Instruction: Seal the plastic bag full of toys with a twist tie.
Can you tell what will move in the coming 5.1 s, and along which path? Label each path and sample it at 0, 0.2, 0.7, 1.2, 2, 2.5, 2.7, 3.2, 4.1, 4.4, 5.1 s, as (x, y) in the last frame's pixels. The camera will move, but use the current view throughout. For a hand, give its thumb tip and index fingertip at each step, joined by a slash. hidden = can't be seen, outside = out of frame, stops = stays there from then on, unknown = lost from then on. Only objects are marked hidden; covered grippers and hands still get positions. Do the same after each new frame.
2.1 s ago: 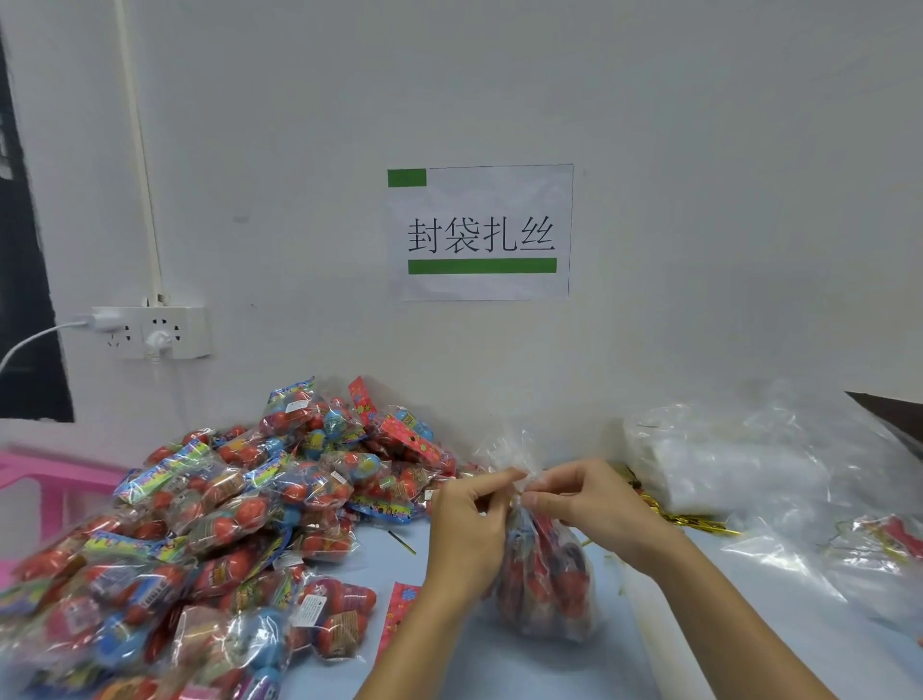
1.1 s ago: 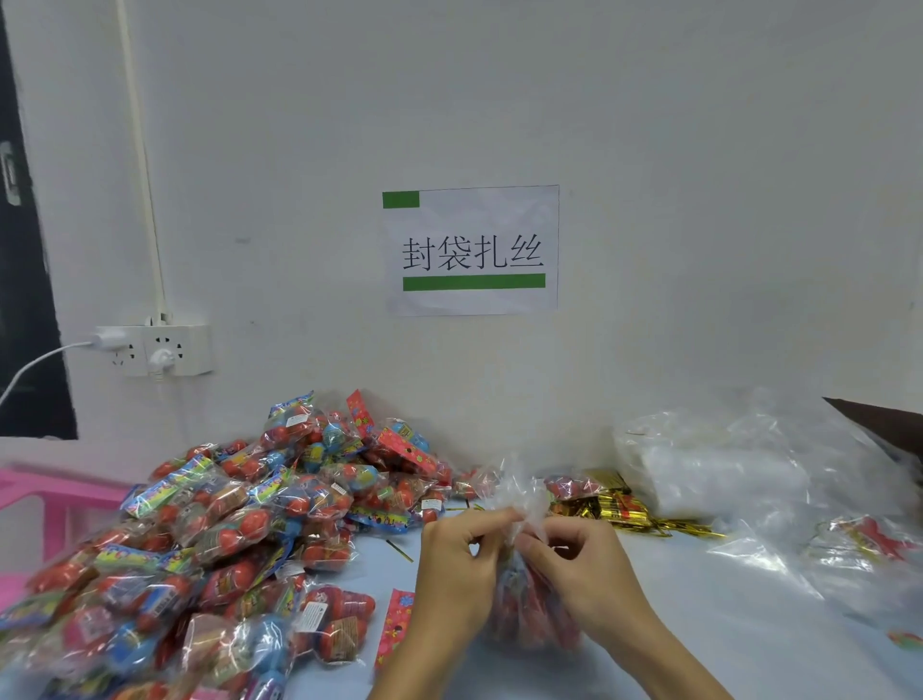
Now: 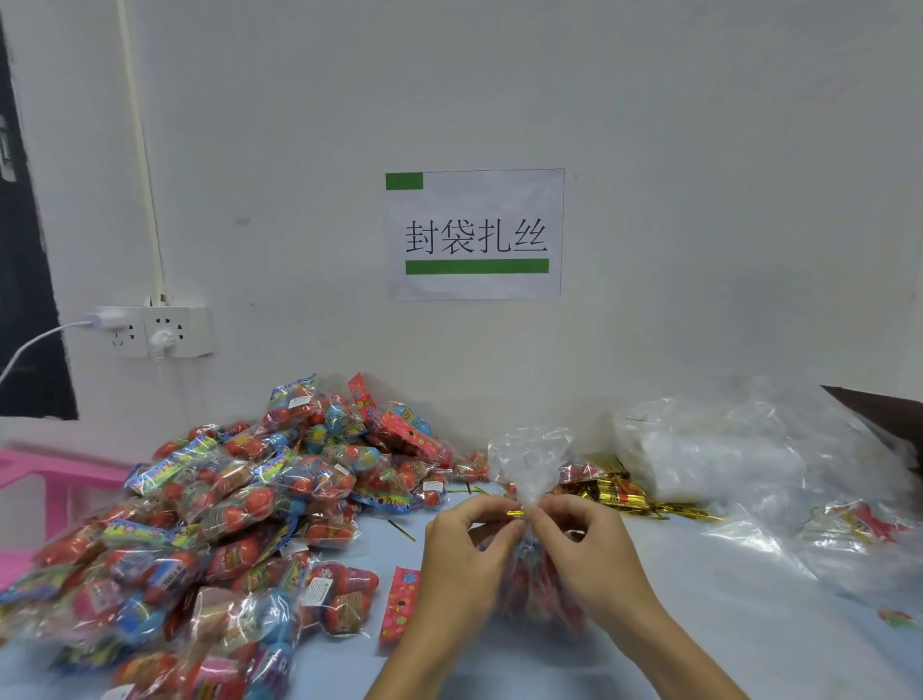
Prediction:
clear plastic bag full of toys: (537, 574) (534, 576) (529, 577) (539, 576) (537, 576) (544, 578) (541, 579) (537, 578) (526, 577) (517, 581) (529, 577)
left hand: (520, 523)/(529, 509) (514, 519)/(524, 513) (510, 508)/(519, 515) (524, 525)/(533, 516) (527, 519)/(534, 514) (520, 520)/(545, 507) (513, 523)/(534, 490) (517, 539)/(534, 516) (508, 514)/(517, 520) (495, 530)/(515, 531) (512, 515)/(527, 505)
right hand: (524, 504)/(521, 518) (521, 508)/(518, 521) (518, 511)/(511, 520) (533, 505)/(524, 513) (529, 512)/(522, 524) (529, 514)/(524, 528) (530, 513)/(527, 533) (526, 511)/(521, 534) (522, 520)/(517, 524) (516, 524)/(511, 525) (526, 512)/(521, 518)

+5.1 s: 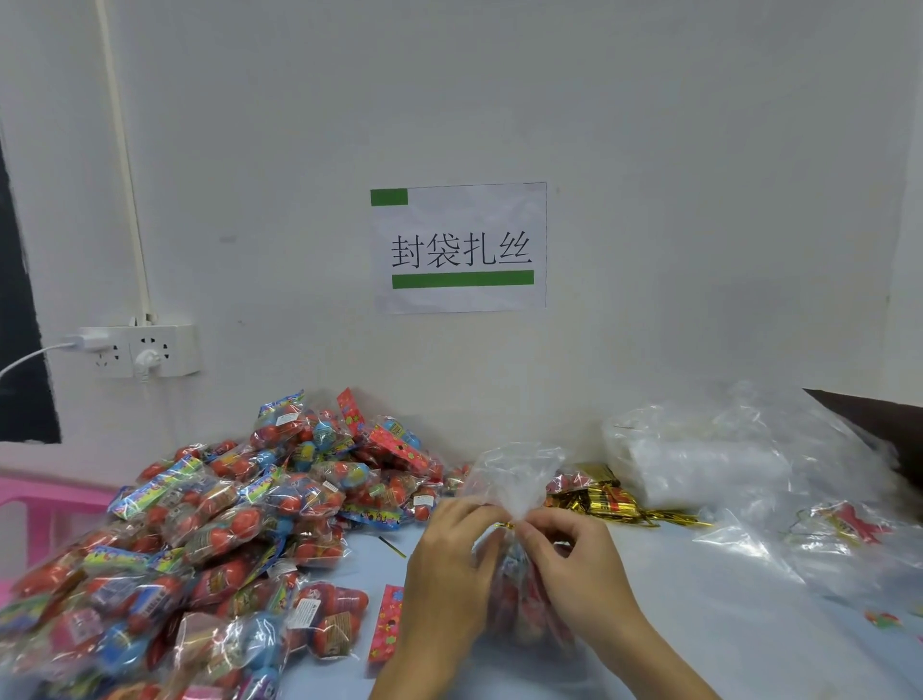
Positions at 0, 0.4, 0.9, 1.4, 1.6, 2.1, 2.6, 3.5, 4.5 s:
clear plastic bag full of toys: (518, 592) (518, 592) (523, 593) (519, 591) (518, 591) (520, 588) (549, 571) (532, 546) (629, 478)
gold twist tie: (508, 527) (508, 528) (509, 525) (512, 522) (510, 519) (513, 519) (531, 511) (563, 497) hidden
left hand: (500, 528)/(515, 518) (497, 547)/(507, 533) (503, 528)/(513, 531) (509, 529)/(516, 532) (501, 514)/(512, 532) (504, 526)/(515, 522) (562, 558)/(552, 503) (530, 546)/(501, 504) (485, 547)/(511, 566)
right hand: (515, 525)/(509, 531) (513, 528)/(508, 537) (520, 526)/(514, 532) (521, 521)/(517, 532) (519, 523)/(515, 533) (521, 522)/(513, 530) (543, 507)/(537, 506) (570, 491)/(555, 499) (659, 475)/(648, 481)

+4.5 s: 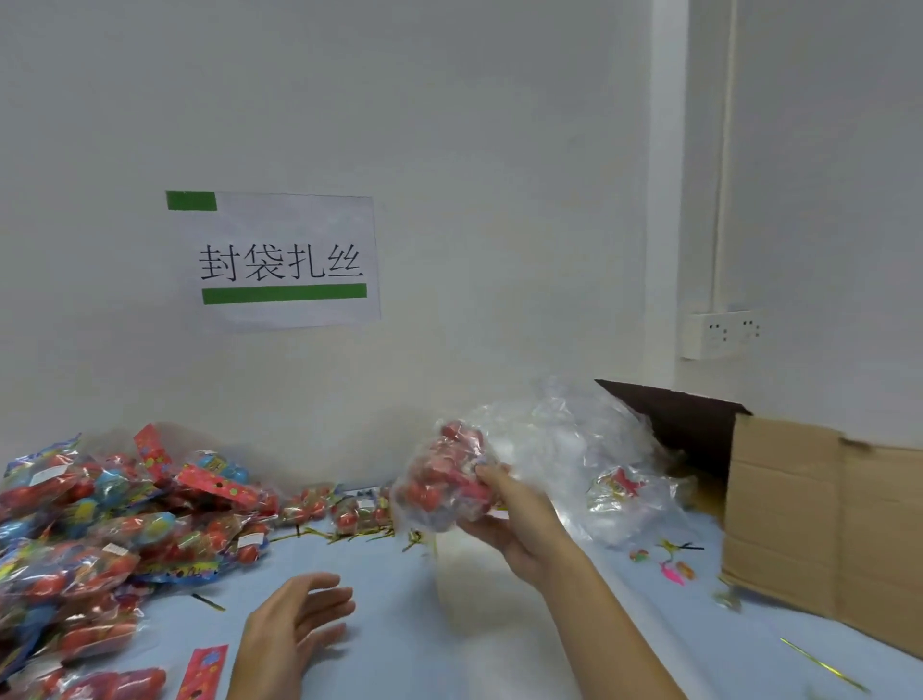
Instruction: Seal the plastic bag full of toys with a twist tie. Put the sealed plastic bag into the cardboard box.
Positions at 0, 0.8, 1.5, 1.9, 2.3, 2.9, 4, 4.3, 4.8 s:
empty clear plastic bag: hidden (548, 607) (526, 624) (457, 611) (367, 620) (339, 643) (347, 640) (352, 632) (343, 635)
left hand: (312, 576)/(341, 590) (326, 597)/(348, 610) (337, 610)/(365, 621) (333, 598)/(357, 599) (333, 596)/(296, 575) (332, 589)/(277, 582) (294, 614)/(291, 610) (315, 605)/(300, 616) (355, 630)/(338, 617)
right hand: (471, 472)/(463, 479) (505, 526)/(509, 485) (483, 587)/(483, 562) (426, 573)/(416, 573) (334, 653)/(329, 605) (331, 659)/(329, 631) (432, 624)/(383, 617) (414, 584)/(395, 576) (351, 594)/(337, 608)

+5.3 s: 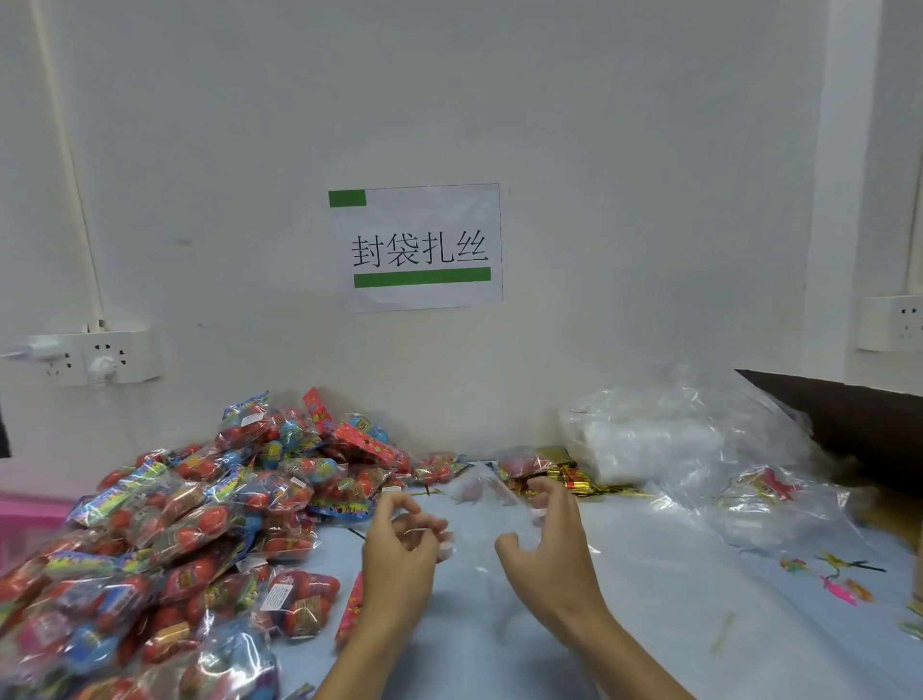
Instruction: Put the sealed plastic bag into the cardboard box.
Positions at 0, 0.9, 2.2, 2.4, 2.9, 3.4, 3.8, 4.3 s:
empty clear plastic bag: (473, 541) (479, 537) (478, 567) (481, 563) (485, 555) (485, 556) (523, 542) (522, 510)
left hand: (424, 534)/(418, 516) (442, 516)/(444, 523) (403, 556)/(415, 541) (436, 542)/(439, 511) (442, 512)/(426, 515) (414, 559)/(420, 531) (497, 534)/(455, 493) (396, 556)/(378, 534)
right hand: (504, 530)/(521, 485) (484, 543)/(506, 470) (552, 563)/(536, 544) (526, 560)/(514, 518) (551, 552)/(540, 530) (562, 560)/(545, 543) (584, 525)/(585, 508) (580, 514)/(593, 502)

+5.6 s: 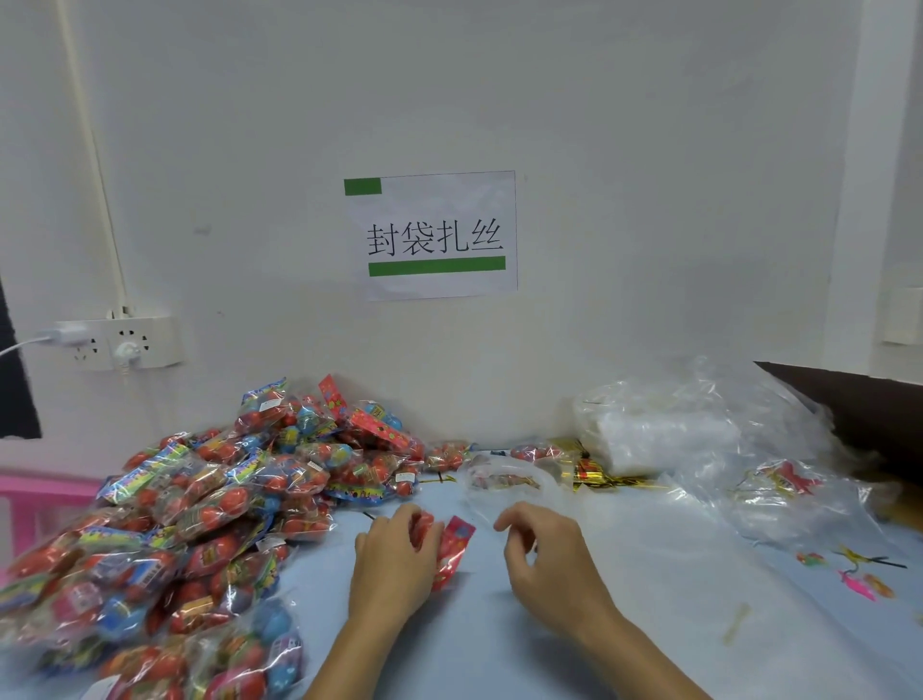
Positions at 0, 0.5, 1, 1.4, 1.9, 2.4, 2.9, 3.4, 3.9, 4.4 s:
toy packet with red header: (436, 548) (488, 528) (487, 527) (490, 524) (506, 515) (505, 516) (516, 517) (529, 529) (535, 526) (527, 522)
toy packet with blue-yellow header: (252, 658) (252, 658) (270, 630) (369, 538) (420, 550) (435, 552) (476, 507) (484, 517) (484, 523) (478, 517)
left hand: (436, 513)/(428, 510) (457, 493)/(447, 523) (387, 566)/(377, 546) (423, 521)/(428, 509) (402, 509)/(393, 530) (439, 538)/(425, 544) (494, 522)/(486, 487) (457, 506)/(469, 503) (464, 515)/(444, 500) (478, 509)/(451, 486)
right hand: (508, 531)/(488, 531) (491, 536)/(474, 530) (493, 532)/(480, 520) (500, 530)/(484, 526) (512, 523)/(501, 523) (508, 523)/(502, 522) (498, 515)/(499, 507) (517, 519)/(504, 510) (513, 524)/(496, 516) (483, 503)/(480, 505)

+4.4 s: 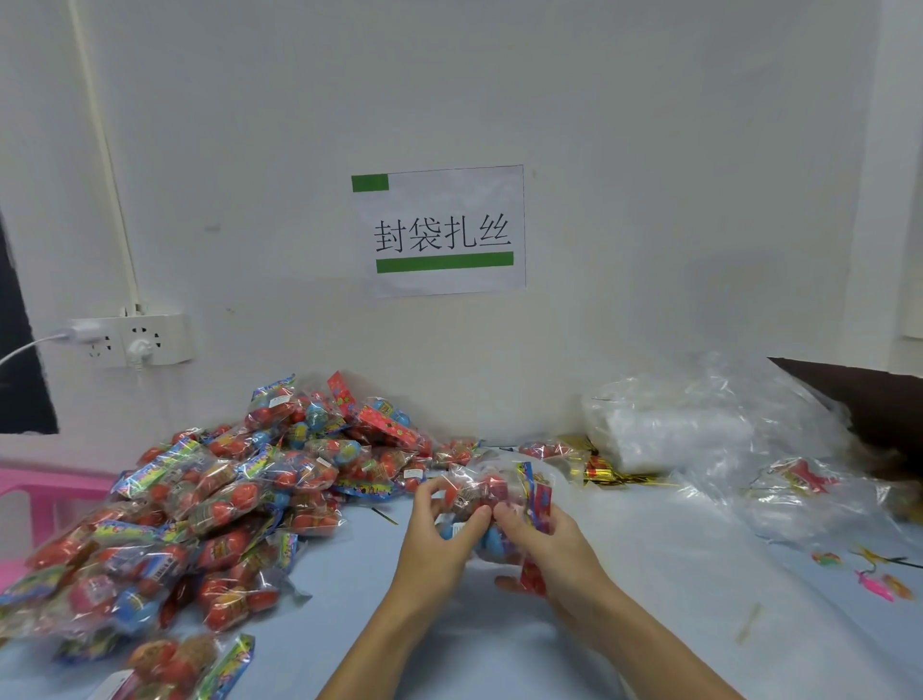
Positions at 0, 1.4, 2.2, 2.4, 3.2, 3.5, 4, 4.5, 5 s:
empty clear plastic bag: (512, 469) (513, 478) (506, 481) (505, 487) (509, 496) (519, 468) (535, 455) (514, 447) (501, 455)
toy packet with red header: (535, 520) (580, 494) (592, 484) (582, 478) (540, 519) (563, 498) (606, 495) (586, 489) (558, 485)
toy packet with blue-yellow header: (486, 514) (563, 492) (593, 489) (580, 486) (532, 537) (551, 512) (589, 490) (566, 489) (542, 490)
left hand: (486, 506)/(459, 483) (487, 488)/(497, 468) (480, 497)/(462, 453) (463, 493)/(462, 502) (474, 488)/(476, 500) (507, 502)/(503, 503) (521, 528)/(519, 519) (497, 500)/(484, 523) (510, 502)/(504, 464)
right hand: (491, 500)/(488, 502) (535, 481)/(557, 473) (568, 471)/(592, 466) (554, 470)/(574, 467) (512, 519)/(516, 517) (531, 498)/(541, 494) (566, 476)/(579, 475) (546, 479)/(562, 472) (514, 494)/(547, 461)

